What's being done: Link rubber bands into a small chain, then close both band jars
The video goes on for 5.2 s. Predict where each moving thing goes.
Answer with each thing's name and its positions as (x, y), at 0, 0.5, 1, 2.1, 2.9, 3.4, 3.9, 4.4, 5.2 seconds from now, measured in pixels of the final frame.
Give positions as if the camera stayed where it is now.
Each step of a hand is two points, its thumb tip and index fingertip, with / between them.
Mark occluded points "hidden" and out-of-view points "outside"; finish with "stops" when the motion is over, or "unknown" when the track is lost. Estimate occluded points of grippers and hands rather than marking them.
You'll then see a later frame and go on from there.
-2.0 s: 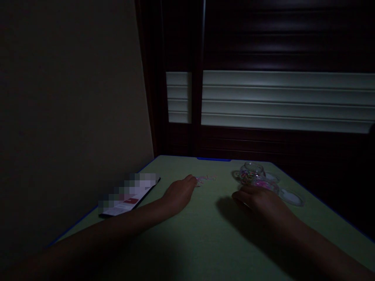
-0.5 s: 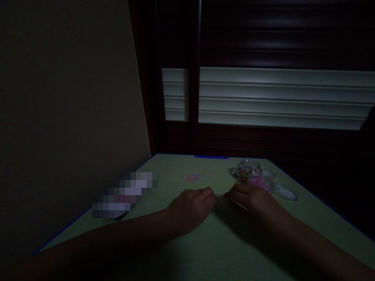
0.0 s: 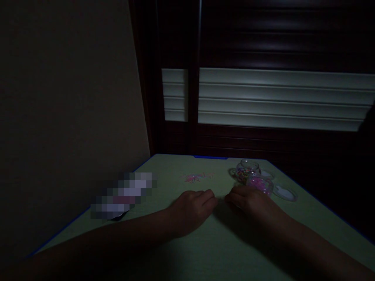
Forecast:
small pink rubber band: (221, 198) (224, 197) (233, 186) hidden hidden hidden hidden hidden hidden
left hand: (212, 206)/(212, 207) (212, 207)/(212, 208) (211, 206)/(211, 207) (211, 206)/(210, 208) (211, 207)/(210, 207) (198, 190)/(198, 193) (180, 176)/(179, 179) stops
right hand: (232, 203)/(228, 208) (234, 203)/(231, 209) (245, 188)/(241, 191) (280, 183)/(272, 183) (240, 198)/(238, 204) (240, 203)/(236, 209) stops

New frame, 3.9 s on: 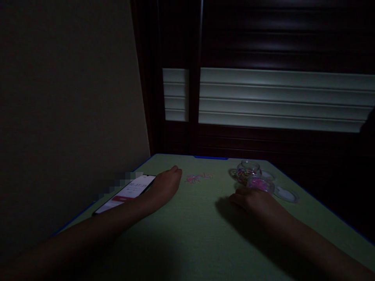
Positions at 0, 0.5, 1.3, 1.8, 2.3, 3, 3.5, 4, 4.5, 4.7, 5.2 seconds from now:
small pink rubber band: hidden hidden hidden hidden hidden (215, 194) (220, 198) (221, 199) (224, 198) (234, 189) hidden
left hand: (180, 176)/(179, 179) (179, 178)/(179, 181) (178, 178)/(179, 180) (179, 177)/(179, 180) (191, 179)/(192, 181) (205, 202)/(210, 200) (210, 207)/(214, 206) stops
right hand: (240, 204)/(236, 210) (241, 205)/(237, 211) (240, 205)/(236, 211) (238, 205)/(234, 210) (240, 204)/(235, 209) (232, 201)/(230, 204) (234, 205)/(229, 207) (234, 206)/(230, 210) (235, 205)/(235, 210) (245, 193)/(240, 195) (274, 183)/(267, 184)

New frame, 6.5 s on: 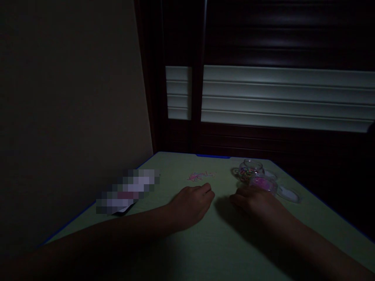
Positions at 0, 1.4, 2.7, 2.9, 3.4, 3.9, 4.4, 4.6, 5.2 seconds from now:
small pink rubber band: hidden hidden hidden hidden hidden (217, 192) (222, 197) (223, 198) (225, 199)
left hand: (210, 201)/(210, 202) (188, 179)/(191, 179) (189, 178)/(190, 179) (190, 179)/(191, 180) (204, 191)/(205, 192) (211, 200)/(211, 200) (213, 208)/(215, 206) stops
right hand: (239, 203)/(239, 208) (240, 203)/(236, 209) (240, 204)/(236, 209) (240, 204)/(237, 209) (240, 203)/(238, 208) (240, 201)/(239, 206) (234, 203)/(230, 204) (233, 204)/(232, 207) (238, 205)/(234, 210)

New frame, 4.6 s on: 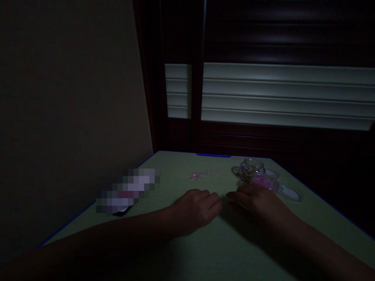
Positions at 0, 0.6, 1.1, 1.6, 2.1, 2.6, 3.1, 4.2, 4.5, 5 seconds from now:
small pink rubber band: (224, 197) (226, 199) (228, 195) (237, 185) hidden hidden hidden hidden hidden hidden
left hand: (215, 208)/(218, 206) (215, 209)/(217, 207) (214, 207)/(215, 206) (211, 207)/(213, 207) (211, 206)/(211, 208) (211, 206)/(212, 207) (211, 205)/(211, 207) (192, 178)/(192, 179) stops
right hand: (234, 203)/(233, 206) (239, 204)/(235, 209) (240, 200)/(239, 207) (250, 189)/(248, 193) (286, 182)/(281, 187) (284, 183)/(279, 188) (252, 191)/(250, 198) (246, 203)/(242, 209) stops

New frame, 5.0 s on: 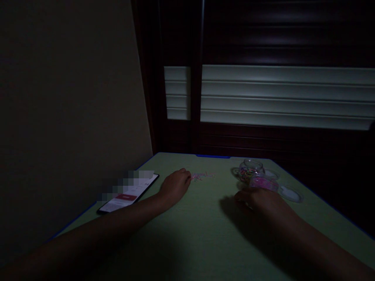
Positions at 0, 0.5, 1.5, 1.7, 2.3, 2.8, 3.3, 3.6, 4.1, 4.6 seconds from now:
small pink rubber band: hidden hidden hidden hidden (214, 187) (214, 196) (219, 200) (220, 200) (223, 200) (225, 201)
left hand: (190, 178)/(191, 181) (190, 177)/(191, 179) (195, 177)/(196, 179) (198, 179)/(198, 180) (209, 189)/(211, 192) (212, 197)/(214, 200) (217, 203)/(218, 207) stops
right hand: (245, 203)/(240, 209) (244, 203)/(242, 210) (244, 203)/(240, 209) (244, 203)/(241, 210) (244, 202)/(240, 209) (239, 203)/(235, 208) (232, 208)/(229, 210) (234, 208)/(230, 211) stops

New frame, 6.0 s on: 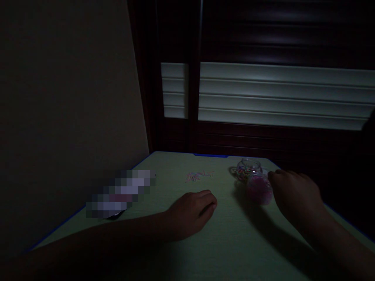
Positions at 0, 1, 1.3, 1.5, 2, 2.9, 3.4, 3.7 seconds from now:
left hand: (213, 207)/(215, 212) (206, 195)/(208, 199) (194, 182)/(196, 183) (186, 177)/(187, 179) (185, 179)/(185, 181) (182, 184)/(186, 184) stops
right hand: (281, 183)/(276, 187) (239, 202)/(240, 209) (241, 200)/(239, 208) stops

